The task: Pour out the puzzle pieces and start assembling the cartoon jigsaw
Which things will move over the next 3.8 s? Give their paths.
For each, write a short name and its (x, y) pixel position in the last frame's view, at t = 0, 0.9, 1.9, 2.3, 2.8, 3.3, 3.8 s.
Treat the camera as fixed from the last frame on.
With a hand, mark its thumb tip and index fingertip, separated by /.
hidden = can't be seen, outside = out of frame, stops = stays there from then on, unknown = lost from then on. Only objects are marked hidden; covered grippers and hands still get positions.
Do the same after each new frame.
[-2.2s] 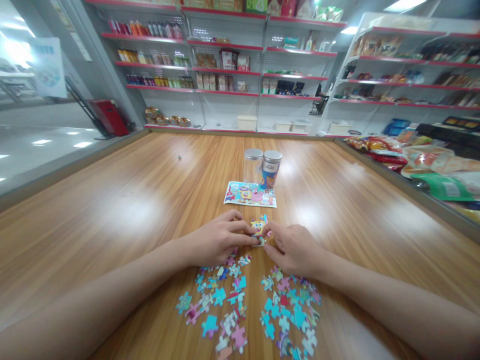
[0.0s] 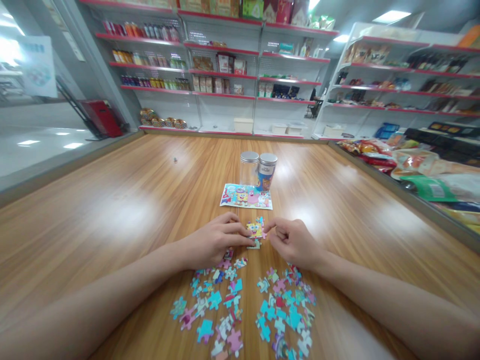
white and red puzzle piece: (241, 263) (241, 263) (247, 268) stops
pale green and pink puzzle piece: (263, 285) (263, 285) (263, 285) (263, 285) (265, 277) (266, 274) (266, 274)
left hand: (236, 245)/(257, 244) (213, 241)/(223, 254) (227, 259)/(248, 273) (231, 275)/(255, 287) (228, 271)/(248, 281) stops
right hand: (272, 237)/(266, 235) (282, 271)/(274, 279) (276, 284)/(263, 289) (276, 278)/(262, 284) (281, 272)/(270, 277) (282, 274)/(273, 279) (278, 277)/(271, 282)

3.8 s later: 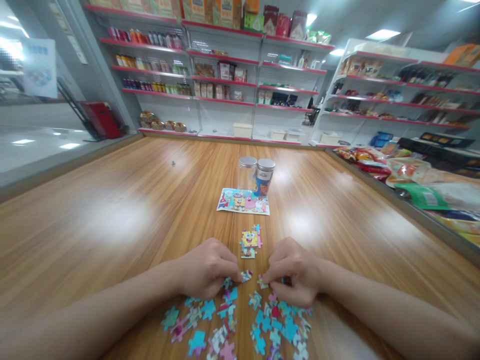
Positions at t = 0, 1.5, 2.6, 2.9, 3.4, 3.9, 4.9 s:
white and red puzzle piece: (245, 276) (246, 277) (246, 277) (246, 277) (246, 277) (246, 277) (262, 279)
pale green and pink puzzle piece: (263, 281) (250, 294) stops
multicolored edge puzzle piece: hidden hidden hidden (206, 275) (206, 276) (212, 275) (229, 281)
pink puzzle piece: hidden hidden (223, 273) (223, 273) (221, 273) (222, 284) (225, 310)
dark blue and white puzzle piece: hidden hidden (215, 284) (215, 284) (215, 284) (211, 313) (211, 320)
left hand: (223, 274)/(240, 287) (201, 276)/(227, 308) (216, 263)/(190, 265) (204, 268)/(181, 267) (199, 278)/(185, 267) (210, 277)/(189, 271) (224, 282)/(227, 280)
right hand: (275, 285)/(267, 289) (260, 317)/(243, 322) (253, 301)/(236, 294) (254, 318)/(234, 306) (252, 318)/(231, 303) (254, 353)/(224, 332) (262, 317)/(244, 324)

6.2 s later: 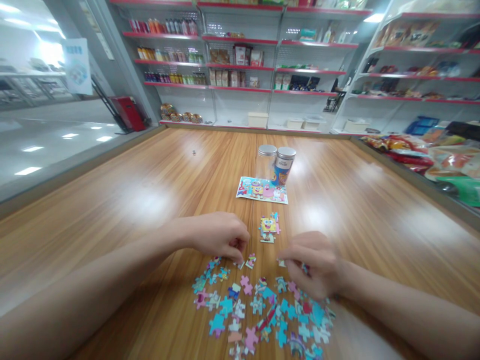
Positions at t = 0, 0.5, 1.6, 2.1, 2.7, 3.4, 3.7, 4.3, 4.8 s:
white and red puzzle piece: (282, 263) hidden (266, 251) (272, 241) (272, 240) (272, 237) stops
multicolored edge puzzle piece: (251, 261) (253, 262) (254, 228) hidden hidden hidden hidden hidden hidden
left hand: (241, 261)/(236, 256) (255, 259)/(259, 265) (249, 231)/(262, 231) (248, 231)/(262, 232) (248, 231)/(261, 232) (248, 233)/(262, 233) stops
right hand: (291, 262)/(281, 265) (284, 276)/(266, 277) (270, 258)/(268, 244) (277, 243)/(276, 241) (278, 243)/(275, 240) (277, 240)/(277, 235) (277, 238)/(277, 234) (277, 239)/(275, 234) (277, 239)/(273, 232)

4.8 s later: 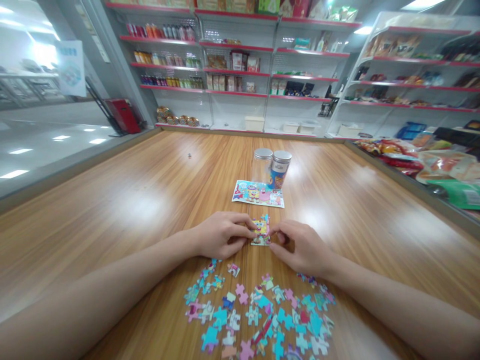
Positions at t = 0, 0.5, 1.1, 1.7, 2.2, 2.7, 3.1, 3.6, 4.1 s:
left hand: (244, 240)/(258, 241) (244, 240)/(259, 240) (244, 240)/(258, 241) (244, 240)/(258, 241) (244, 240)/(261, 239) (247, 245)/(268, 243) (245, 243)/(265, 242) (245, 243)/(265, 241) (247, 245)/(270, 244)
right hand: (274, 244)/(270, 237) (276, 244)/(269, 245) (273, 245)/(267, 240) (273, 243)/(272, 247) (272, 244)/(266, 234) (272, 243)/(270, 242) (272, 244)/(278, 254) (274, 241)/(269, 240) (277, 244)/(269, 243)

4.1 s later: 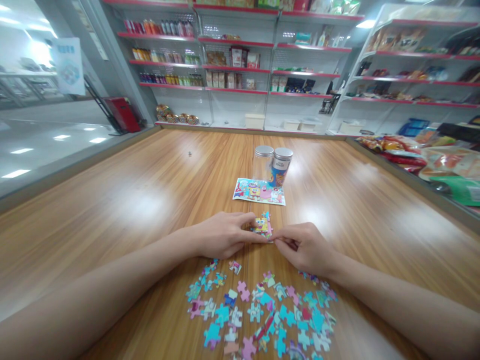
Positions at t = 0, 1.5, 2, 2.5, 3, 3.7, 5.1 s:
white and red puzzle piece: (270, 237) hidden hidden hidden hidden hidden (267, 256)
left hand: (249, 243)/(271, 241) (248, 241)/(266, 239) (249, 241)/(268, 239) (246, 241)/(265, 241) (247, 241)/(266, 241) (247, 239)/(266, 241) (225, 257)/(211, 253)
right hand: (279, 241)/(271, 241) (269, 242)/(270, 238) (270, 241)/(267, 241) (269, 242)/(263, 233) (268, 243)/(267, 242) (277, 234)/(270, 230) (287, 252)/(274, 258)

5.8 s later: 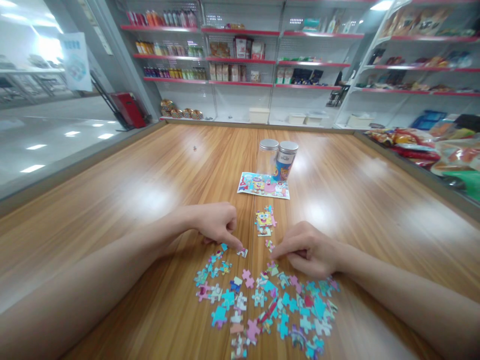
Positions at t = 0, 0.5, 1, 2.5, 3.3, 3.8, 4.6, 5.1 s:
white and red puzzle piece: (270, 245) (270, 245) (270, 245) (269, 245) (257, 253) stops
pale green and pink puzzle piece: (272, 268) (269, 267) (268, 267) (268, 268) (275, 240) (276, 237) (275, 245) (275, 245)
left hand: (244, 253)/(217, 243) (245, 249)/(217, 243) (246, 249)/(217, 243) (257, 266)/(264, 273) (250, 236)/(264, 239) (255, 231)/(265, 230) (252, 239)/(267, 238) (251, 239)/(268, 236)
right hand: (291, 257)/(272, 262) (294, 260)/(271, 265) (294, 260)/(273, 266) (295, 250)/(278, 258) (292, 241)/(278, 246) (281, 243)/(277, 235) (297, 236)/(303, 243) (306, 273)/(303, 255)

